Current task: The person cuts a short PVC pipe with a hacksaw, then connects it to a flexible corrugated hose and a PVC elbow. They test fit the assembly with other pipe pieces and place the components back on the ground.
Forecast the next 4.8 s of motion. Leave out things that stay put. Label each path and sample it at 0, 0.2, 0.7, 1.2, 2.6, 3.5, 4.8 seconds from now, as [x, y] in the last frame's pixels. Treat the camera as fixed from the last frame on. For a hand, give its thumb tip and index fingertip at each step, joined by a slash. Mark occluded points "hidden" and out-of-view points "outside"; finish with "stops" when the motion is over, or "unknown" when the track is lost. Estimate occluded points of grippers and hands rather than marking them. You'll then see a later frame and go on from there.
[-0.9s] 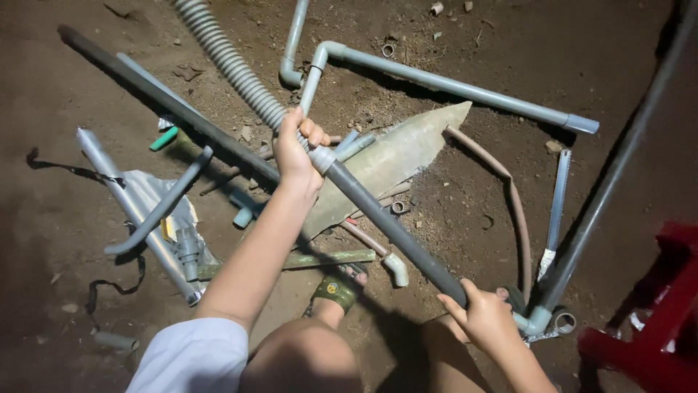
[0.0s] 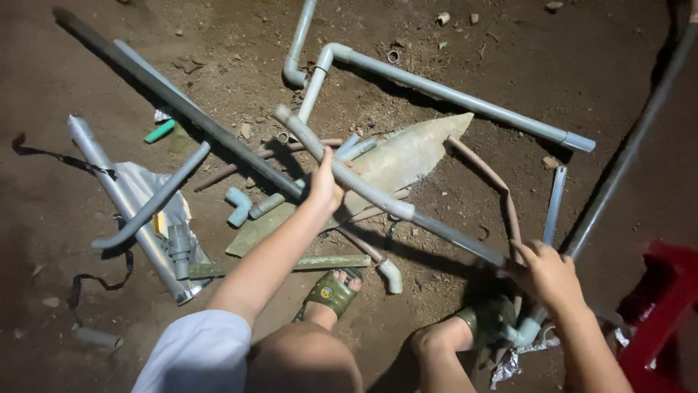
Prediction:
grey corrugated hose with dark pipe attached: [376, 198] [395, 200] [388, 191] [392, 192] [488, 286] [492, 250] [507, 257]
grey PVC pipe with elbow end: [302, 27] [302, 27] [302, 27] [308, 4] [328, 108] [318, 130] [350, 130]
left hand: [327, 146]/[336, 151] [352, 150]/[350, 161] [295, 108]/[291, 111] [303, 68]/[281, 67] [340, 184]/[341, 173] [325, 206]/[329, 194] [355, 212]/[352, 196]
right hand: [518, 273]/[511, 243] [421, 225]/[428, 186] [354, 179]/[364, 164] [355, 178]/[362, 156] [445, 291]/[436, 254] [438, 253]/[438, 220] [413, 238]/[406, 217]

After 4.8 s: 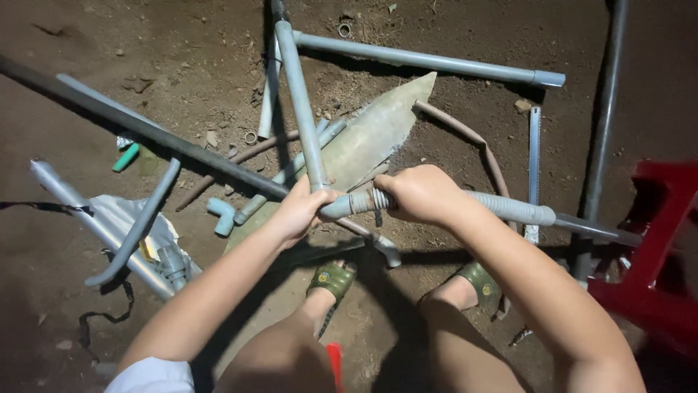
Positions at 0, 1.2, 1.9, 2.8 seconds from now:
grey PVC pipe with elbow end: [302, 111] [290, 109] [287, 107] [289, 114]
left hand: [334, 192]/[330, 178] [321, 194]/[318, 179] [318, 191]/[319, 179] [328, 204]/[324, 191]
right hand: [396, 206]/[386, 187] [386, 212]/[375, 192] [370, 226]/[363, 191] [379, 229]/[371, 205]

